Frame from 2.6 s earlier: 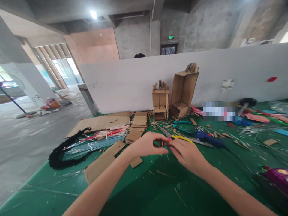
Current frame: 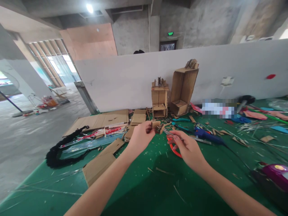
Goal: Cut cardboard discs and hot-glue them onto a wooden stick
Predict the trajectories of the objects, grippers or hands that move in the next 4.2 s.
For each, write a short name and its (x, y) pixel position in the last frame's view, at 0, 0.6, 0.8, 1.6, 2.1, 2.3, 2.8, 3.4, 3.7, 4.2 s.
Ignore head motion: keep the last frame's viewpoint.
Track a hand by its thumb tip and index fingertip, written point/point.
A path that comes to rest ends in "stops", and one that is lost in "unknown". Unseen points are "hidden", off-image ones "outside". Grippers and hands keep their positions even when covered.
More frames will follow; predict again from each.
cardboard disc on a wooden stick: (162, 129) (164, 129) (165, 129) (169, 131) (169, 131) (169, 132) (170, 132) (171, 133) (170, 133) (176, 134)
small square cardboard piece: (156, 124) (158, 125) (159, 127) (165, 128) (166, 129) (166, 130) (167, 130) (167, 131) (167, 132) (170, 131)
left hand: (155, 130)/(159, 127) (157, 132)/(159, 131) (157, 133)/(162, 132) (169, 137)/(167, 125) (169, 139)/(168, 129) (167, 139)/(169, 130) (167, 138)/(169, 129) (167, 139)/(169, 130) (168, 140)/(169, 132) (173, 142)/(170, 126)
right hand: (174, 135)/(169, 134) (174, 135)/(168, 134) (173, 135)/(168, 134) (171, 138)/(171, 143) (170, 136)/(174, 144) (171, 138)/(174, 146) (170, 136)/(176, 144) (173, 140)/(174, 147) (170, 137)/(175, 146) (175, 136)/(180, 145)

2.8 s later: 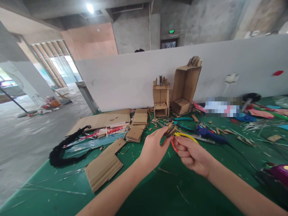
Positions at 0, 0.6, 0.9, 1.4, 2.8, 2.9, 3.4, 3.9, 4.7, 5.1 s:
cardboard disc on a wooden stick: (172, 131) (173, 132) (172, 133) (178, 134) hidden hidden (165, 144) hidden hidden hidden
small square cardboard piece: (169, 130) (170, 131) (170, 131) (174, 130) (163, 138) (163, 138) (165, 137) (167, 141) (171, 143) (171, 142)
left hand: (169, 138)/(171, 128) (169, 139)/(171, 129) (170, 140)/(172, 132) (176, 141)/(173, 125) (169, 146)/(164, 138) (169, 146)/(165, 139) (171, 151)/(168, 142) (170, 149)/(169, 149) (170, 147)/(172, 153) (166, 149)/(169, 155)
right hand: (173, 136)/(178, 143) (176, 140)/(176, 147) (172, 136)/(177, 146) (178, 135)/(183, 144) (168, 142)/(167, 131) (168, 143)/(166, 132) (170, 147)/(165, 135) (170, 141)/(165, 136) (171, 143)/(166, 139) (169, 138)/(168, 143)

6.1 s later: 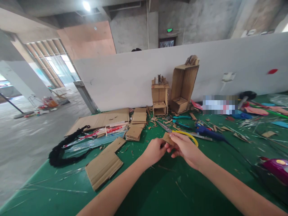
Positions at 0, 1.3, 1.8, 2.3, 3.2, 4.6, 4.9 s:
red and yellow scissors: (172, 131) (178, 130) (183, 131) (179, 136) stops
small square cardboard piece: (169, 139) (155, 131) (156, 124) (154, 118) (157, 120) (157, 117) (155, 115)
left hand: (167, 146)/(168, 151) (156, 128)/(157, 131) (156, 125)/(153, 126) (155, 120)/(151, 122) (159, 122)/(155, 125) (160, 118)/(157, 117) (158, 117)/(153, 117)
right hand: (169, 134)/(166, 137) (175, 144)/(177, 140) (181, 139)/(183, 142) (178, 147)/(178, 146) (175, 143)/(182, 149) (173, 144)/(180, 150) (177, 147)/(175, 146)

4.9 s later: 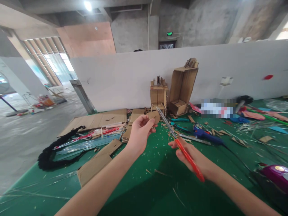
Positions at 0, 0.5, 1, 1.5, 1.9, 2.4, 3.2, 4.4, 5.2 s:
small square cardboard piece: (153, 117) (156, 120) (154, 120) (155, 121) (156, 121) (153, 119) (157, 122) (157, 120) (154, 119)
left hand: (156, 119)/(151, 119) (158, 121)/(156, 122) (157, 120)/(155, 120) (158, 121)/(157, 121) (159, 121)/(156, 123) (156, 119)/(154, 121) (158, 122)/(157, 124) (158, 121)/(156, 121) (156, 119)/(153, 120)
right hand: (175, 151)/(173, 150) (173, 149)/(172, 148) (174, 146)/(174, 150) (175, 151)/(173, 150) (173, 148)/(178, 155) (177, 150)/(175, 152) (172, 147)/(179, 154) (176, 152)/(172, 149) (173, 149)/(174, 152)

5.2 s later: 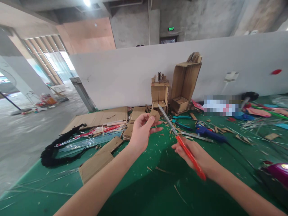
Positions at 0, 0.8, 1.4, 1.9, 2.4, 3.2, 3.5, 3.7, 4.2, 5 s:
left hand: (157, 116)/(154, 117) (158, 118)/(153, 116) (160, 120)/(157, 119) (156, 115)/(155, 114) (156, 116)/(154, 115) (159, 118)/(159, 119) (160, 118)/(159, 120) (160, 118)/(159, 117) (158, 118)/(155, 110) (159, 118)/(153, 118)
right hand: (175, 146)/(176, 150) (176, 149)/(175, 148) (174, 144)/(182, 153) (175, 150)/(176, 149) (175, 149)/(175, 149) (176, 149)/(180, 152) (174, 146)/(184, 154) (173, 144)/(184, 153) (176, 148)/(175, 146) (176, 145)/(183, 153)

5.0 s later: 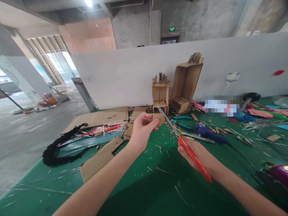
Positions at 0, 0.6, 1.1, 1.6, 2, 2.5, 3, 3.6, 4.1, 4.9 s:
right hand: (177, 145)/(184, 154) (178, 146)/(178, 147) (177, 147)/(175, 146) (178, 148)/(177, 146) (178, 149)/(175, 146) (179, 149)/(176, 146) (175, 144)/(184, 151) (178, 150)/(176, 146) (176, 146)/(183, 151) (178, 148)/(176, 145)

